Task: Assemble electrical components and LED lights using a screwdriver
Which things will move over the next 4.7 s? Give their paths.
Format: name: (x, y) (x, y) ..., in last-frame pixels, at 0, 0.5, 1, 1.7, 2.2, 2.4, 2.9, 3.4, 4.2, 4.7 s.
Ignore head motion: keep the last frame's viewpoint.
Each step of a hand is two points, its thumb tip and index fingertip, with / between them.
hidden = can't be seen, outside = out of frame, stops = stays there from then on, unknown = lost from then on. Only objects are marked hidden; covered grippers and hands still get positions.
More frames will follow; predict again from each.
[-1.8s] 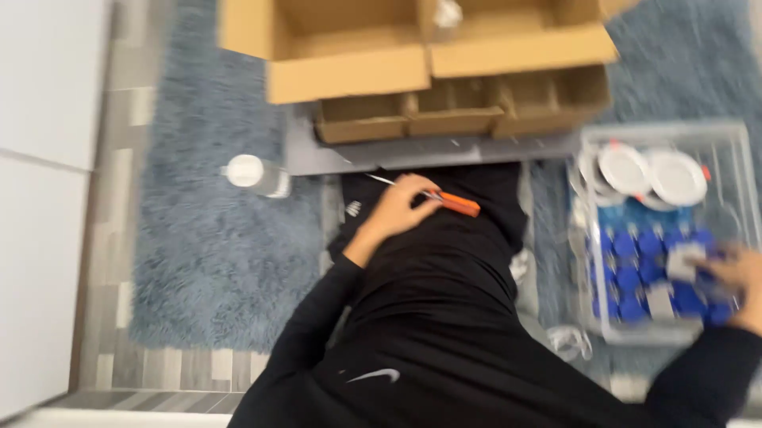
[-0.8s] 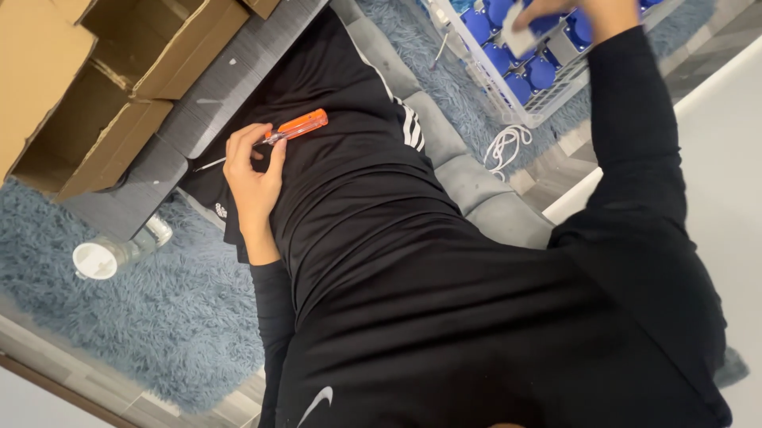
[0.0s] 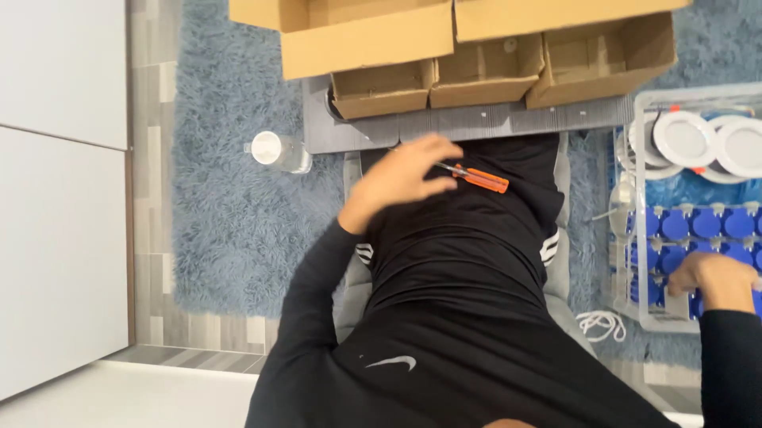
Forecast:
blue socket cover insert: hidden hidden hidden hidden outside outside (403, 80) (404, 67) (426, 87) (401, 89)
white socket housing: hidden hidden hidden hidden hidden hidden (504, 14) (463, 58) (464, 59) (414, 50)
assembled blue and white socket: (683, 302) (684, 326) stops
left hand: (452, 183)/(458, 150) (371, 12)/outside (389, 23)/(368, 22) (421, 16)/(417, 5) (408, 5)/outside outside (417, 113)/(402, 45) (421, 92)/(398, 32) (435, 102)/(423, 18) (420, 110)/(394, 28)
right hand: (680, 302)/(701, 286) (656, 244)/(694, 234) (564, 11)/outside outside unknown

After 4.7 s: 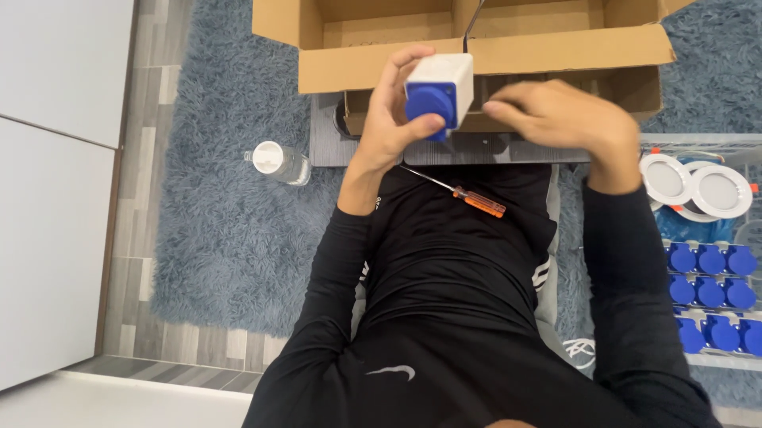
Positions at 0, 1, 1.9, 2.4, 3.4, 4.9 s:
orange-handled screwdriver: (462, 193) (462, 193) (462, 193) (462, 193) (462, 193) (532, 102)
blue socket cover insert: (430, 107) (485, 163) (481, 174) (418, 111) (462, 159) (428, 150)
white socket housing: (446, 74) (482, 146) (484, 151) (423, 88) (456, 131) (414, 149)
left hand: (445, 129)/(429, 52) (491, 176)/(489, 139) (486, 187)/(488, 143) (420, 106)/(418, 75) (480, 168)/(454, 104) (428, 147)/(423, 135)
right hand: (494, 108)/(499, 108) (464, 104)/(482, 106) (490, 101)/(483, 92) (479, 110)/(480, 87) (478, 112)/(459, 130) (562, 83)/(599, 52)

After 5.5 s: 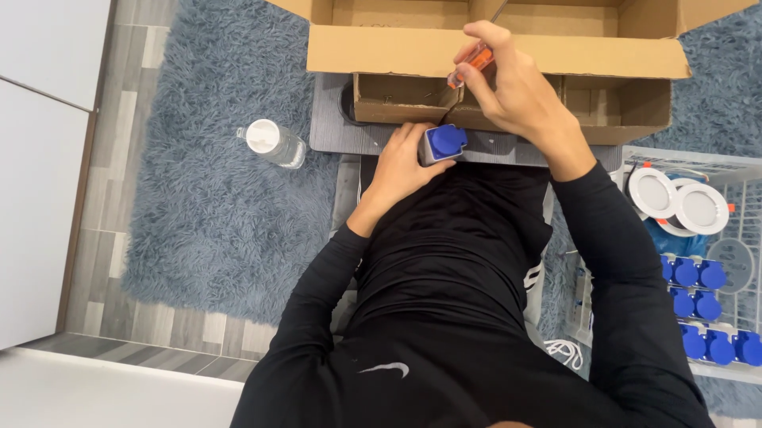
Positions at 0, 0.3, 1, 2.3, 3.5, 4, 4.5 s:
orange-handled screwdriver: (464, 71) (466, 71) (465, 90) (527, 57) (565, 53) (546, 61) (531, 69)
blue socket cover insert: (446, 141) (458, 142) (467, 135) (466, 135) (466, 135) (478, 131) (472, 136)
white socket housing: (429, 149) (441, 152) (460, 150) (462, 152) (462, 152) (473, 145) (460, 151)
small metal screw: hidden hidden hidden (405, 82) (447, 113) (467, 117) (487, 121)
left hand: (449, 164)/(433, 128) (462, 168)/(445, 127) (468, 153)/(461, 121) (402, 91)/(403, 77) (445, 123)/(444, 111) (481, 158)/(484, 125) (474, 157)/(474, 132)
right hand: (461, 67)/(470, 27) (461, 65)/(470, 24) (455, 86)/(458, 76) (562, 41)/(595, 22) (598, 31)/outside unknown

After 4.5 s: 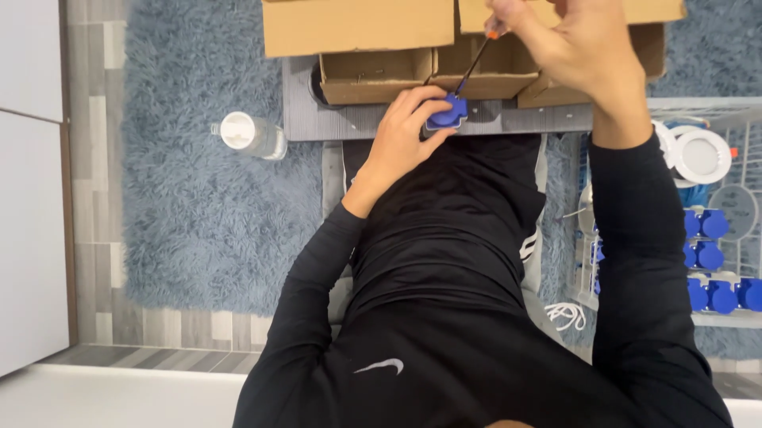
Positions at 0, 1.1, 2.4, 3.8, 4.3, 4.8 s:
orange-handled screwdriver: (492, 33) (480, 18) (480, 19) (477, 34) hidden hidden
white socket housing: (436, 128) (431, 131) (430, 131) (430, 130) (440, 124) (452, 122)
right hand: outside/(498, 2) (464, 19)/outside (475, 28)/outside (472, 43)/outside unknown

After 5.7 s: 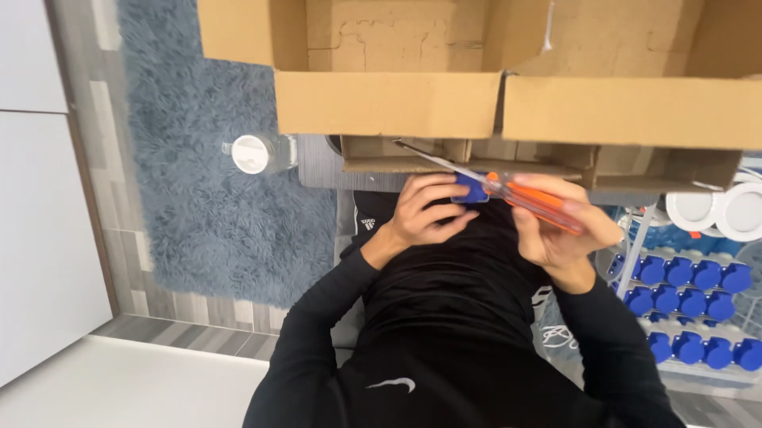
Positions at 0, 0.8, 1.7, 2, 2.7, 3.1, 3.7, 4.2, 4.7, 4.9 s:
orange-handled screwdriver: (500, 187) (547, 268) (537, 261) (541, 260) (540, 261) (591, 254) (565, 226) (534, 234) (533, 209) (523, 221)
blue socket cover insert: (470, 188) (453, 230) (453, 230) (453, 230) (453, 230) (453, 230) (467, 192) (466, 191) stops
white socket housing: hidden (442, 262) (442, 262) (442, 262) (442, 262) (442, 262) (461, 217) (456, 216) hidden hidden
small metal screw: (398, 143) (382, 242) (381, 248) (382, 246) (388, 236) (439, 255) (480, 244) (470, 264) (470, 248) (465, 258)
left hand: (471, 210)/(463, 208) (384, 236)/(376, 214) (395, 253)/(387, 233) (383, 244)/(385, 234) (377, 227)/(385, 216) (435, 249)/(436, 235) (480, 205)/(477, 185) (479, 197)/(474, 183) stops
right hand: (520, 208)/(569, 209) (600, 286)/(658, 286) (598, 281)/(653, 273) (601, 281)/(658, 273) (593, 283)/(655, 278) (632, 246)/(761, 262) (604, 190)/(706, 234) (543, 212)/(588, 217) (496, 170)/(570, 171) (524, 205)/(543, 189)

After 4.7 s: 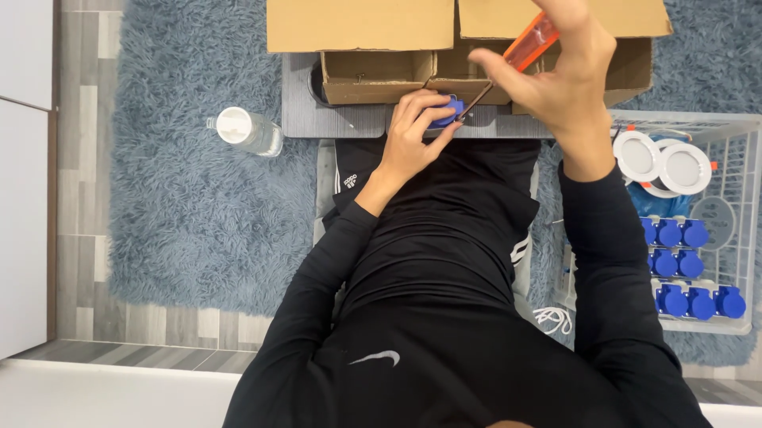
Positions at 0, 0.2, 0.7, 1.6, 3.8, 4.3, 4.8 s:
orange-handled screwdriver: (510, 62) (504, 61) (501, 62) (500, 63) hidden (489, 76) (491, 78)
right hand: (476, 47)/outside (502, 60)/outside (474, 54)/outside (467, 51)/outside unknown

